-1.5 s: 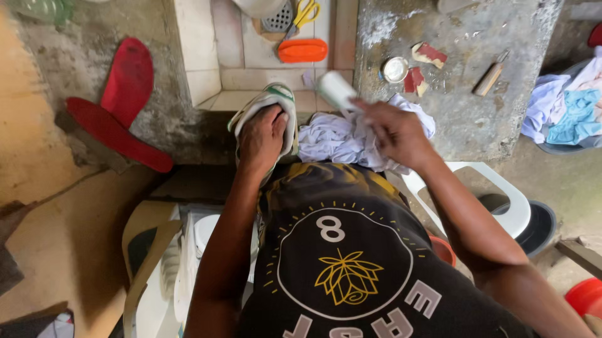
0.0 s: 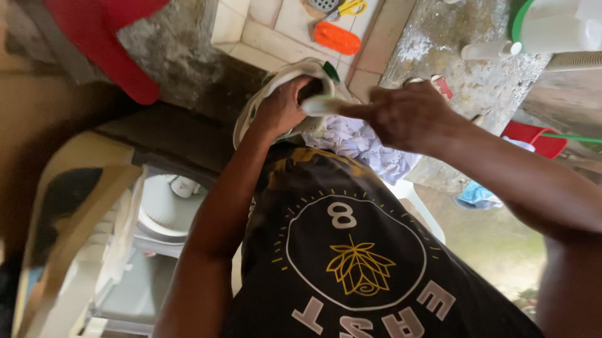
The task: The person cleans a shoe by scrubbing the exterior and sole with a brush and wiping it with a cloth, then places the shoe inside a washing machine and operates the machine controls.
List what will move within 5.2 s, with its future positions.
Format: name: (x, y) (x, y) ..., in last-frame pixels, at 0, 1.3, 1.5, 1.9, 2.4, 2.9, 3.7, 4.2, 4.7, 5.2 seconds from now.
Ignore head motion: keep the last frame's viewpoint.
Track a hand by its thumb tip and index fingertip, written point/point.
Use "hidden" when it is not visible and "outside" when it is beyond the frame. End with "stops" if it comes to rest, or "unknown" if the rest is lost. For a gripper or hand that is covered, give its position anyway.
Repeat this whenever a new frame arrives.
white and green sneaker: (287, 94) (279, 96) (281, 99) (273, 103) (266, 115) (268, 113) (264, 107) (272, 102) (246, 99) (247, 81)
green and white scrub brush: (331, 107) (427, 90) (418, 90) (360, 95) (321, 83) (409, 49) (369, 68) (361, 101) (420, 104) (295, 53)
left hand: (319, 103)/(313, 75) (313, 98)/(305, 81) (322, 98)/(307, 87) (321, 107)/(310, 80) (320, 114)/(306, 82) (314, 118)/(304, 95) (316, 123)/(306, 92) (314, 115)/(307, 97) (198, 109)/(209, 70) (177, 90)/(213, 49)
right hand: (374, 115)/(345, 106) (441, 106)/(432, 92) (431, 111)/(418, 92) (388, 112)/(365, 90) (375, 58)/(333, 72) (440, 58)/(419, 52) (399, 81)/(376, 67) (371, 147)/(361, 116) (419, 133)/(424, 108) (338, 116)/(323, 73)

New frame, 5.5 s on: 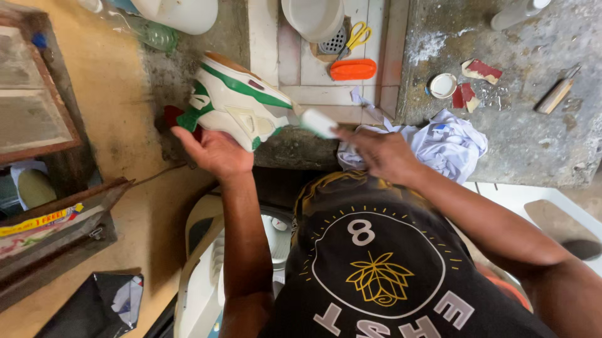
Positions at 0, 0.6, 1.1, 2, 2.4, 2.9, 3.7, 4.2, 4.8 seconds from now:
white and green sneaker: (238, 103) (250, 114) (274, 114) (296, 117) (306, 108) (301, 104) (302, 101) (275, 126) (274, 139)
green and white scrub brush: (329, 129) (375, 63) (369, 80) (328, 43) (339, 131) (328, 54) (342, 68) (314, 94) (354, 70)
left hand: (172, 132)/(201, 93) (224, 130)/(238, 102) (304, 155)/(298, 141) (304, 168)/(303, 155) (300, 165)/(297, 154) (264, 133)/(284, 116) (237, 152)/(281, 115) (283, 167)/(270, 140) (271, 159)/(279, 148)
right hand: (361, 157)/(331, 128) (389, 94)/(382, 69) (396, 106)/(384, 87) (335, 66)/(326, 78) (354, 90)/(318, 90) (348, 86)/(316, 86) (354, 71)/(336, 93) (327, 108)/(332, 100) (366, 93)/(361, 87)

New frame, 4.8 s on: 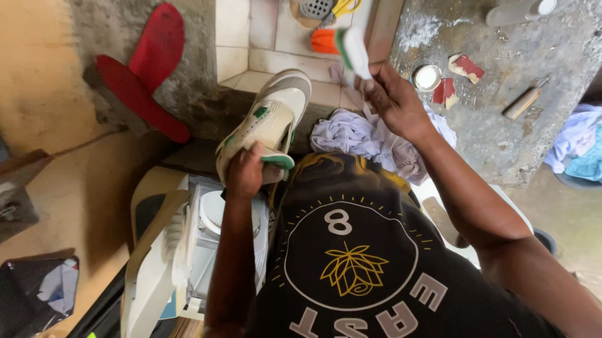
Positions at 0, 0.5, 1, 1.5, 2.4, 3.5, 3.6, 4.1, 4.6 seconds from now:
white and green sneaker: (265, 127) (271, 135) (271, 142) (272, 142) (272, 139) (271, 143) (272, 144) (274, 139) (257, 131)
green and white scrub brush: (357, 61) (310, 120) (303, 114) (281, 106) (418, 93) (344, 117) (340, 119) (322, 108) (344, 99)
left hand: (261, 149)/(270, 137) (246, 121)/(265, 117) (262, 128)/(276, 127) (258, 127)/(275, 123) (256, 135)/(274, 127) (294, 149)/(301, 141) (296, 148)/(306, 144) (300, 148)/(305, 145) (298, 154)/(299, 143)
right hand: (368, 87)/(363, 80) (330, 138)/(312, 114) (328, 130)/(295, 108) (304, 124)/(280, 101) (429, 115)/(419, 97) (367, 136)/(343, 116) (362, 142)/(339, 122) (349, 129)/(325, 110) (352, 130)/(346, 103)

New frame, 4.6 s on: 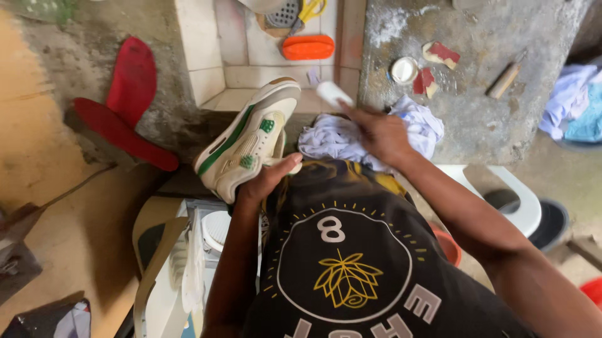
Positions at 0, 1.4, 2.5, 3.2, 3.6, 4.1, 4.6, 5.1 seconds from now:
white and green sneaker: (249, 139) (240, 135) (241, 116) (233, 106) (225, 101) (262, 125) (234, 129) (246, 134)
green and white scrub brush: (339, 99) (326, 84) (321, 110) (356, 86) (306, 166) (314, 34) (351, 68) (407, 113)
left hand: (295, 161)/(294, 149) (301, 169)/(296, 143) (170, 144)/(216, 108) (164, 145)/(197, 100) (146, 135)/(192, 89) (213, 158)/(248, 124) (301, 167)/(283, 125) (304, 164)/(297, 121)
right hand: (349, 130)/(342, 103) (345, 112)/(324, 84) (344, 131)/(326, 110) (370, 118)/(361, 86) (344, 176)/(312, 162) (345, 80)/(333, 39) (374, 107)/(365, 72) (411, 140)/(409, 114)

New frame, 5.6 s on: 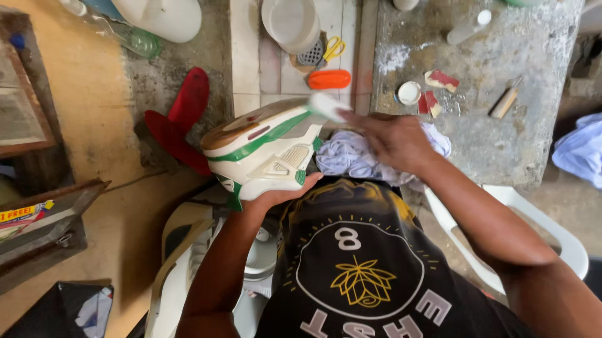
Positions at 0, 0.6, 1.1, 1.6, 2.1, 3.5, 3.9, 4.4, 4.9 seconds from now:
white and green sneaker: (263, 153) (265, 147) (268, 151) (283, 163) (280, 136) (288, 119) (301, 109) (307, 89) (297, 111)
green and white scrub brush: (334, 111) (350, 97) (360, 99) (258, 104) (463, 124) (336, 60) stops
left hand: (316, 180)/(307, 146) (310, 175)/(301, 146) (310, 179)/(303, 155) (329, 193)/(318, 156) (212, 151)/(264, 129) (332, 108)/(317, 123) (350, 121)/(315, 103) (348, 119)/(317, 84) (207, 207)/(200, 201)
right hand: (362, 136)/(342, 111) (374, 128)/(352, 104) (389, 135)/(363, 109) (314, 127)/(289, 94) (465, 140)/(472, 135) (342, 125)/(315, 132) (331, 134)/(308, 128) (347, 122)/(316, 114) (324, 129)/(295, 139)

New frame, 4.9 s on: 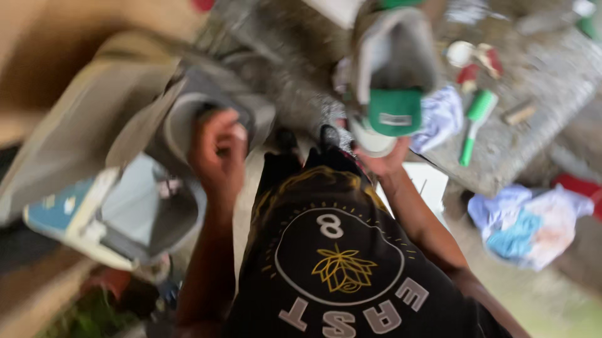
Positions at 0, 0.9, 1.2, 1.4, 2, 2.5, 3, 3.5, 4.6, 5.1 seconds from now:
white and green sneaker: (390, 80) (346, 80) (367, 106) (367, 110) (364, 94) (356, 91) (353, 85) (341, 94) (296, 108) (208, 105)
white and green sneaker: (239, 107) (239, 107) (249, 104) (250, 102) (262, 111) (259, 112) (268, 109) (259, 111) (252, 129) (252, 129)
left hand: (240, 132)/(232, 118) (246, 119)/(239, 113) (271, 99)/(269, 85) (277, 96)/(277, 90) (272, 113)/(274, 108) (282, 110)/(259, 103) (265, 115)/(259, 109) (245, 115)/(235, 108) (248, 106)/(282, 104) (208, 154)/(196, 125)
right hand: (402, 119)/(364, 106) (375, 95)/(342, 98) (386, 119)/(365, 116) (395, 121)/(368, 122) (388, 97)/(364, 102) (378, 91)/(355, 98) (376, 87)/(352, 95) (377, 89)/(357, 102) (337, 97)/(319, 80) (267, 87)/(277, 83)

